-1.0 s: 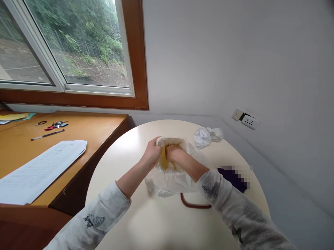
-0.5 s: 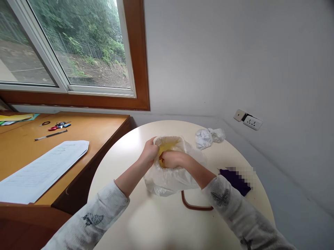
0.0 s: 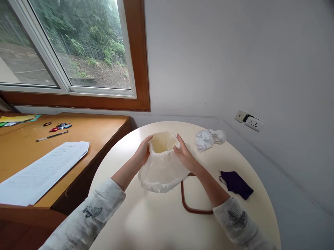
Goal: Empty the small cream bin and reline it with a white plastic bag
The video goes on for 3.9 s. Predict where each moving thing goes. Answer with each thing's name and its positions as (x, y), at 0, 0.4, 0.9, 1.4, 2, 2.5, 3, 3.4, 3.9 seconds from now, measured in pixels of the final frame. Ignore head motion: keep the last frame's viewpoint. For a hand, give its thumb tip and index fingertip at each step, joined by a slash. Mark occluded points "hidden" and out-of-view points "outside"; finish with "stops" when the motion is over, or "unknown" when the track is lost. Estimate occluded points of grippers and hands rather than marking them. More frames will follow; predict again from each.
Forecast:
white plastic bag: (164, 166) (165, 163) (169, 162) (172, 167) (168, 167) stops
brown bin rim ring: (198, 194) (198, 194) (201, 192) (217, 157) (166, 143) (166, 144) (166, 144) (169, 137) (164, 151)
right hand: (175, 147)/(178, 134) (198, 154)/(195, 150) (214, 212)/(210, 215) (231, 181)/(227, 178) (175, 156)/(173, 159) (175, 150)/(176, 137) (175, 148)/(176, 137) (182, 136)/(185, 124) (174, 138)/(167, 132)

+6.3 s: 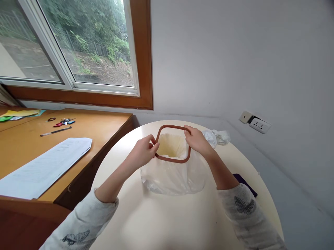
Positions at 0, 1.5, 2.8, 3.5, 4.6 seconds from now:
brown bin rim ring: (173, 144) (173, 145) (145, 124) (148, 129) (149, 128)
left hand: (160, 143)/(156, 148) (160, 143)/(161, 139) (146, 136)/(149, 131) (152, 141)/(153, 137) (149, 139)/(150, 131)
right hand: (186, 131)/(183, 127) (186, 136)/(185, 142) (181, 155)/(178, 140) (179, 165)/(176, 156) (185, 143)/(182, 138)

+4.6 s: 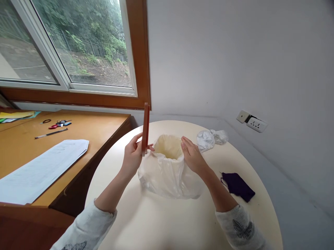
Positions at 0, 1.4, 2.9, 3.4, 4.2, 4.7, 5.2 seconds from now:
small cream bin: (169, 162) (167, 170) (167, 170) (166, 169) (166, 169) stops
white plastic bag: (169, 170) (165, 190) (163, 187) (162, 185) (162, 185) (162, 187) (162, 188)
brown bin rim ring: (146, 129) (173, 139) (167, 155) (166, 154) (166, 156) (167, 159) (167, 159)
left hand: (146, 140)/(147, 132) (159, 156)/(162, 157) (150, 151)/(151, 143) (151, 149)/(151, 142) (151, 151)/(151, 144) (151, 150)/(154, 144) (151, 150)/(154, 143)
right hand: (182, 144)/(180, 138) (186, 147)/(188, 133) (175, 140)/(171, 141) (175, 138)/(173, 143) (175, 140)/(174, 144) (173, 142)/(167, 148) (173, 143)/(167, 147)

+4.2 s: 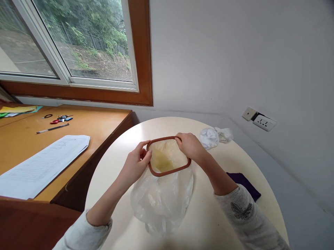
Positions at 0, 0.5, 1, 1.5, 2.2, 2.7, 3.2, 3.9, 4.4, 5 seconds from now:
small cream bin: (169, 170) (170, 172) (170, 173) (169, 171) (170, 166) (170, 164) (172, 166) (226, 172) (228, 158) (229, 160)
white plastic bag: (164, 187) (163, 189) (163, 190) (161, 184) (167, 172) (168, 169) (172, 174) (218, 175) (219, 160) (220, 161)
brown bin rim ring: (169, 156) (170, 158) (170, 158) (169, 158) (170, 152) (171, 151) (173, 152) (230, 156) (233, 144) (233, 144)
dark purple face mask: (246, 185) (246, 185) (246, 185) (246, 185) (246, 185) (246, 185) (246, 185) (246, 185) (246, 185) (252, 193)
left hand: (152, 151)/(152, 143) (153, 150)/(156, 143) (153, 149)/(156, 142) (177, 188)/(172, 180) (170, 176)/(150, 146) (158, 181)/(151, 153) unknown
right hand: (179, 138)/(178, 143) (176, 141)/(170, 147) (176, 142)/(170, 146) (182, 148)/(179, 150) (179, 180)/(185, 151) (196, 180)/(193, 163) (183, 172)/(182, 167) (241, 176)/(243, 173) (243, 161)/(245, 156) (254, 189)/(250, 183)

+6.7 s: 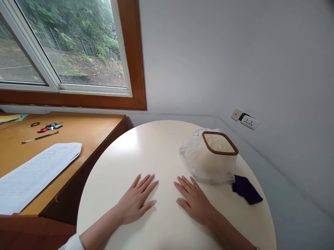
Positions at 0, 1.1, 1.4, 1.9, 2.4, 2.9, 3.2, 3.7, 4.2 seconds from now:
small cream bin: (217, 158) (177, 171) (171, 170) (172, 169) (176, 169) (180, 169) stops
white plastic bag: (209, 159) (175, 181) (169, 180) (170, 180) (172, 179) (173, 177) (174, 176) (174, 176) (171, 171)
brown bin rim ring: (220, 143) (179, 159) (171, 157) (171, 153) (164, 153) (208, 149) (215, 173) (215, 173) (219, 181)
right hand: (180, 199)/(174, 185) (178, 176)/(181, 177) (168, 173)/(171, 175) (170, 165)/(172, 169) (170, 170)/(166, 174) (209, 165)/(207, 161) (211, 182)/(211, 181) (211, 185)/(208, 183) (202, 166)/(201, 162)

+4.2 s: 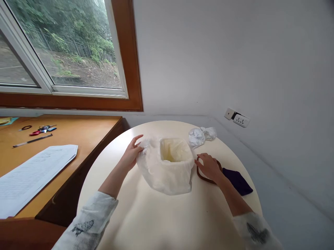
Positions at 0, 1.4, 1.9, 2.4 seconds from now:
white plastic bag: (168, 167) (173, 151) (173, 147) (172, 137)
left hand: (145, 148)/(144, 136) (125, 149)/(128, 143) (117, 138)/(113, 135) (110, 130)/(110, 123)
right hand: (197, 161)/(196, 158) (222, 138)/(220, 141) (224, 143)/(225, 134) (222, 136)/(221, 130)

